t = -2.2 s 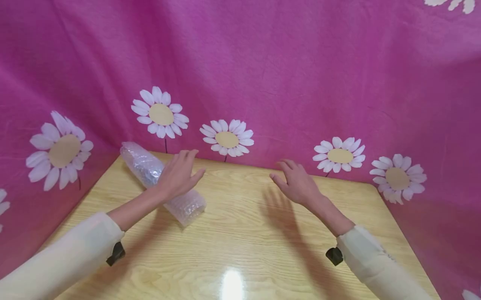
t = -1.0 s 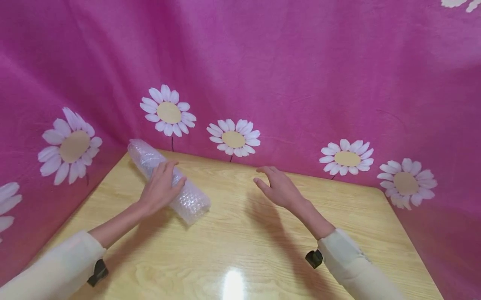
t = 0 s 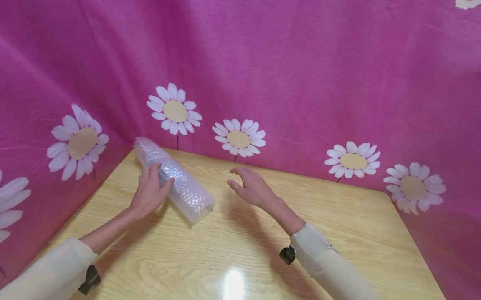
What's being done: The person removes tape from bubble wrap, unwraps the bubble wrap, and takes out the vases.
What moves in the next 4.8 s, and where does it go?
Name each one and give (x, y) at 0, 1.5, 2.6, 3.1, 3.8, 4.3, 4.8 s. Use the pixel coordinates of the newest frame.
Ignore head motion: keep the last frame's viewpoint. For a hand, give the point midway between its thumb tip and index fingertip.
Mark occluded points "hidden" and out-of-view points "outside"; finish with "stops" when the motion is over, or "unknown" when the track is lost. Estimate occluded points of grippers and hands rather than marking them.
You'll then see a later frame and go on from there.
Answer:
right hand: (233, 175) (201, 178) (188, 171) (188, 170) (185, 171) (188, 172) (191, 173)

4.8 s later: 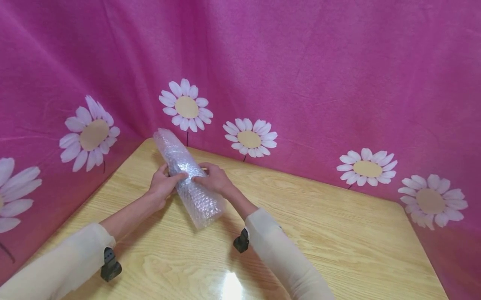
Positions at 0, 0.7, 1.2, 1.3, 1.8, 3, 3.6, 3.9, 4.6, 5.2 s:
bubble-wrapped blue vase: (188, 178) (194, 180) (200, 184) (201, 185) (212, 190) (230, 199) (239, 204) (243, 207) (251, 210) (257, 215)
left hand: (185, 166) (190, 167) (195, 171) (196, 171) (205, 176) (227, 183) (236, 187) (240, 189) (249, 192) (255, 196)
right hand: (200, 171) (207, 175) (212, 180) (214, 182) (223, 188) (241, 198) (249, 205) (253, 207) (261, 211) (267, 214)

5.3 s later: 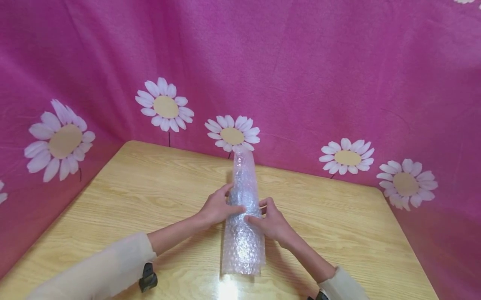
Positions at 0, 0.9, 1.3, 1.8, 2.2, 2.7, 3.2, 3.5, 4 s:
bubble-wrapped blue vase: (244, 211) (254, 214) (257, 216) stops
left hand: (242, 193) (252, 195) (256, 197) (257, 197) (257, 195) (253, 193) (257, 197) (256, 204) (255, 208)
right hand: (255, 210) (263, 214) (267, 215) stops

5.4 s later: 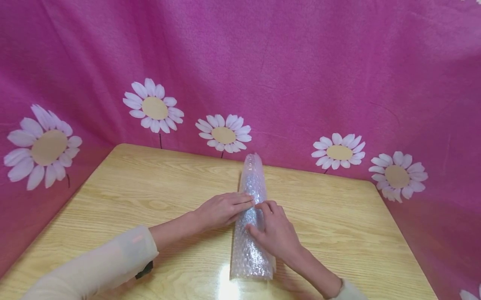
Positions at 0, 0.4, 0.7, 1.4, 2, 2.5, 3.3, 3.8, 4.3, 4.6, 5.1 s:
right hand: (254, 213) (257, 213) (258, 215) (261, 217) (262, 218) (262, 220) (263, 215) (266, 211) (270, 212) (269, 212) (266, 207)

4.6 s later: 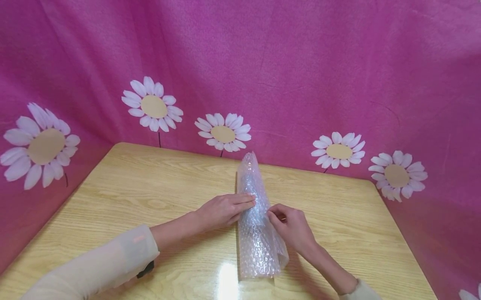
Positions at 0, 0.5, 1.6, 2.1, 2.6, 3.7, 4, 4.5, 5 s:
right hand: (269, 211) (265, 206) (261, 185) (260, 182) (258, 179) (257, 175) stops

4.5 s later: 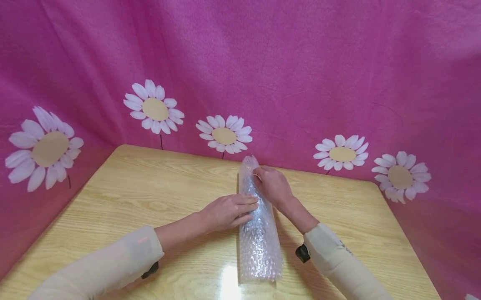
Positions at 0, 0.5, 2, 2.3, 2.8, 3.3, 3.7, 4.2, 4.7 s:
right hand: (258, 174) (257, 173) (259, 173) (259, 172) (262, 170) (266, 172) (271, 174) (277, 178) (282, 182)

